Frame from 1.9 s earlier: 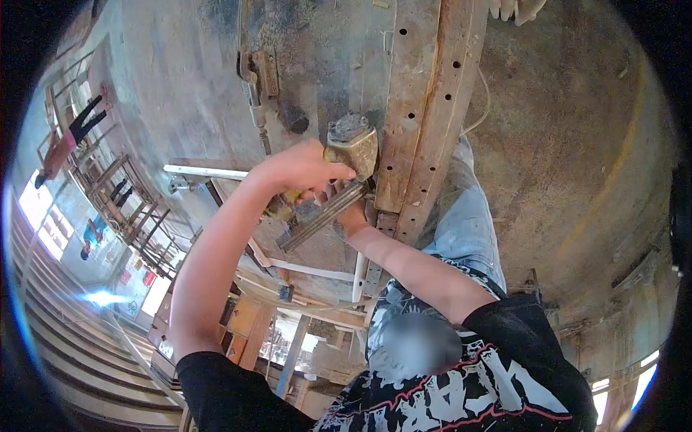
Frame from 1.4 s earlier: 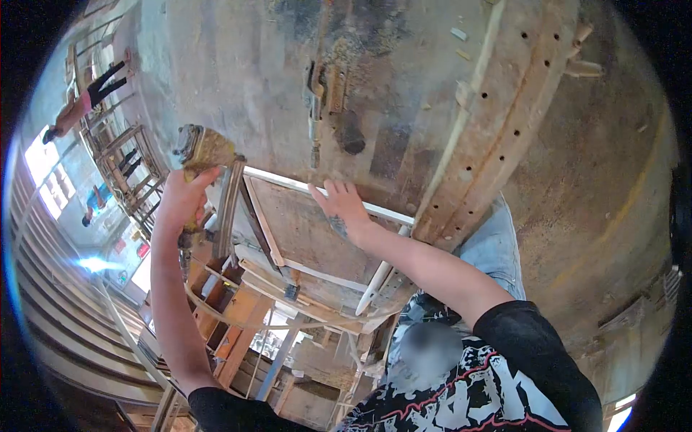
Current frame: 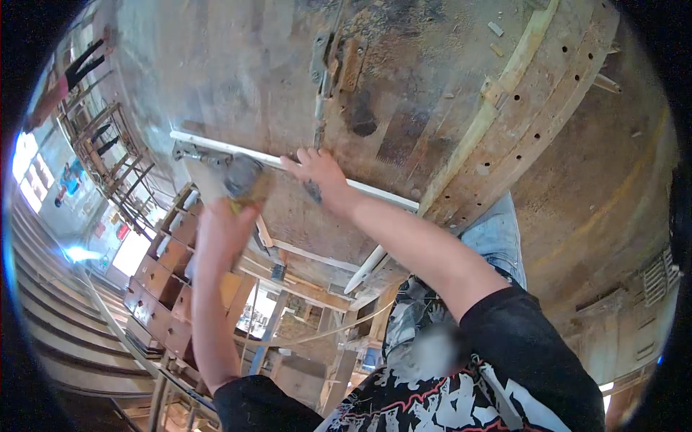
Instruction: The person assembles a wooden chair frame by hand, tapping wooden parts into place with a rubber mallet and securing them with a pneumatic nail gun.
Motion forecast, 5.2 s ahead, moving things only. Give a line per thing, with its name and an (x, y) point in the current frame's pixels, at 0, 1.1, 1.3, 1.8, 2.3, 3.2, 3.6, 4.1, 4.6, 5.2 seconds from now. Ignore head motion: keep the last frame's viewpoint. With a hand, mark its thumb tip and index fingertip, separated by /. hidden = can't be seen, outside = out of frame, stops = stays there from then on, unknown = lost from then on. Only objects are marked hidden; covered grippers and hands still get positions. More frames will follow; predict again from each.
pneumatic nail gun: (240, 189) (309, 288) (308, 289) (294, 291) (318, 219) (417, 197) (417, 197) (420, 198) (326, 268) (311, 289)
wooden chair side frame: (314, 256) (313, 258) (313, 260) (304, 279) (328, 281) (340, 269) (341, 269) (346, 271) (290, 272) (322, 235)
left hand: (254, 207)/(238, 213) (320, 295)/(317, 297) (318, 294)/(314, 297) (302, 292)/(294, 290) (328, 225)/(316, 238) (435, 195)/(389, 213) (430, 196)/(395, 215) (434, 196)/(395, 212) (331, 286)/(333, 294) (325, 294)/(309, 292)
right hand: (305, 172)/(284, 157) (389, 198)/(390, 186) (390, 198)/(391, 188) (395, 200)/(389, 191) (366, 212)/(358, 191) (358, 212)/(356, 194) (364, 214)/(362, 196) (362, 218)/(352, 191) (372, 204)/(361, 176) (370, 192)/(371, 181)

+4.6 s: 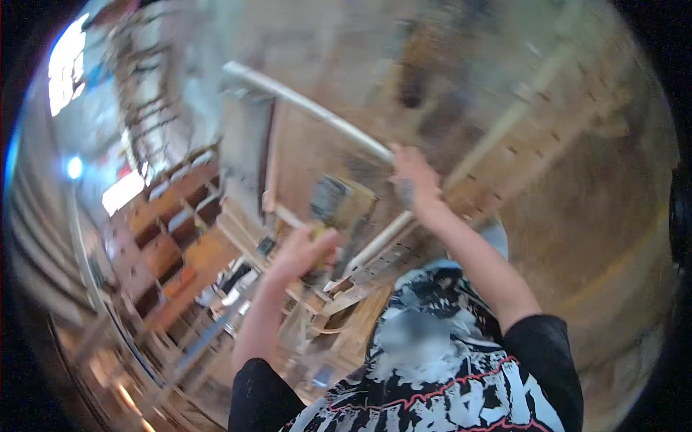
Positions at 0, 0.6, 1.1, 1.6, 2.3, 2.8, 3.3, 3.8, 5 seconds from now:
pneumatic nail gun: (337, 214) (300, 269) (305, 276) stops
wooden chair side frame: (292, 219) (344, 206) (355, 199) (349, 207) (297, 228) (412, 153) (636, 291) (655, 224) (607, 95)
left hand: (335, 233)/(332, 248) (305, 283)/(289, 277) (237, 215)/(242, 208) (239, 245)/(247, 243) (314, 252)/(317, 247) (391, 367)/(356, 352) (333, 391)/(320, 374) (598, 417)/(624, 389) (590, 70)/(587, 48)
right hand: (396, 177)/(395, 147) (395, 170)/(400, 158) (388, 179)/(397, 163) (383, 181)/(396, 160) (327, 225)/(323, 208) (339, 368)/(336, 339) unknown

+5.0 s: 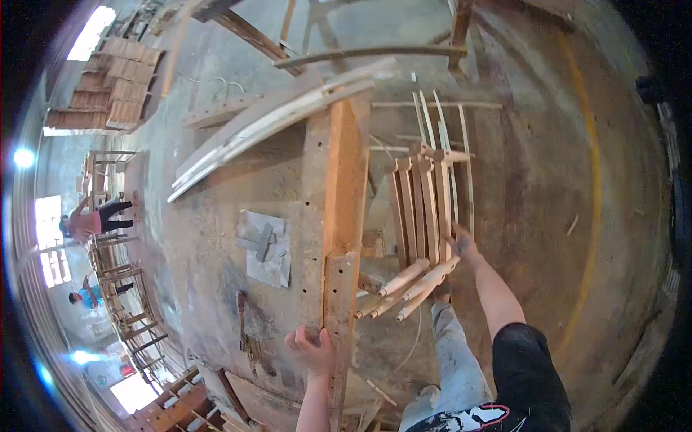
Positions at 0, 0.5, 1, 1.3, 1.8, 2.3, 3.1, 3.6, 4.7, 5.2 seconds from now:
left hand: (322, 331)/(303, 328) (334, 354)/(316, 352) unknown
right hand: (450, 228)/(449, 220) (495, 350)/(500, 341) unknown

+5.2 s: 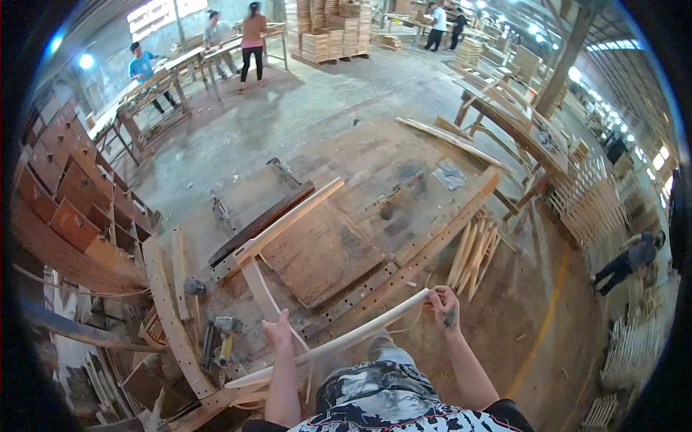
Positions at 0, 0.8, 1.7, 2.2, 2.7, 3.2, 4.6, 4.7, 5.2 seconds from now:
wooden chair side frame: (266, 300) (272, 270) (265, 275) (266, 278) (265, 276) (268, 275) (272, 287) stops
plywood spacer board: (321, 254) (321, 254) (321, 254) (313, 256) (334, 242) (338, 242) (315, 259) stops
left hand: (288, 310)/(273, 318) (288, 272)/(276, 287) (280, 283)/(260, 284) (280, 283)/(259, 283) (279, 282)/(256, 273) (283, 284)/(259, 275) (262, 249)/(249, 246) (244, 224)/(233, 221) (212, 194)/(204, 204)
right hand: (433, 290)/(432, 291) (397, 241)/(399, 243) (367, 248)/(370, 241) (351, 227)/(360, 229) (374, 215)/(380, 216) (361, 211)/(370, 204) (339, 227)/(349, 214) stops

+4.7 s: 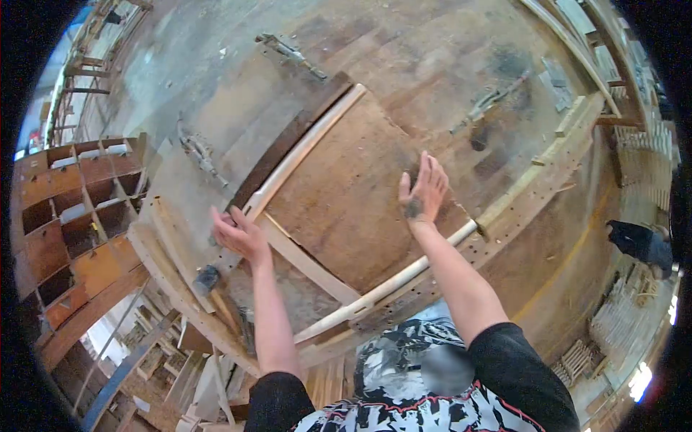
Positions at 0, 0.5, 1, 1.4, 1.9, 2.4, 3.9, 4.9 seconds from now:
pneumatic nail gun: (260, 327) (260, 327) (260, 327) (260, 327) (260, 327) (260, 327) (251, 248) (275, 283)
left hand: (235, 208)/(215, 207) (178, 123)/(175, 138) (131, 133)/(146, 122) (185, 127)/(183, 125) (195, 147)/(183, 142) (275, 341)/(248, 338) (250, 267)/(251, 243) (296, 300)/(284, 295)

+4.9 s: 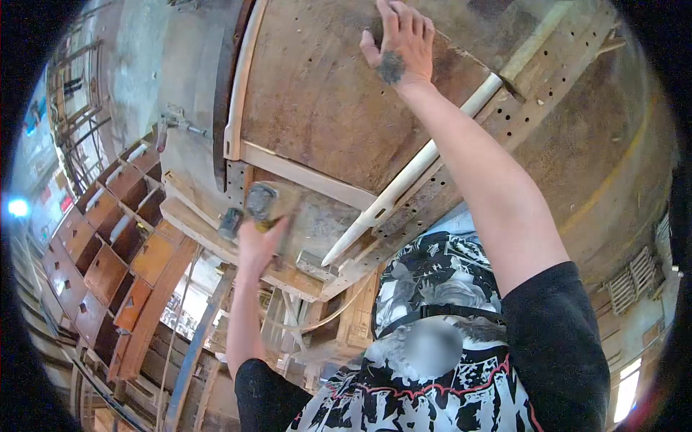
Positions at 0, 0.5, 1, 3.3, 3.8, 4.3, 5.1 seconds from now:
pneumatic nail gun: (266, 210) (330, 218) (332, 219) hidden hidden (363, 129) (365, 181)
left hand: (284, 223)/(274, 220) (339, 223)/(334, 233) (339, 228)/(332, 238) unknown

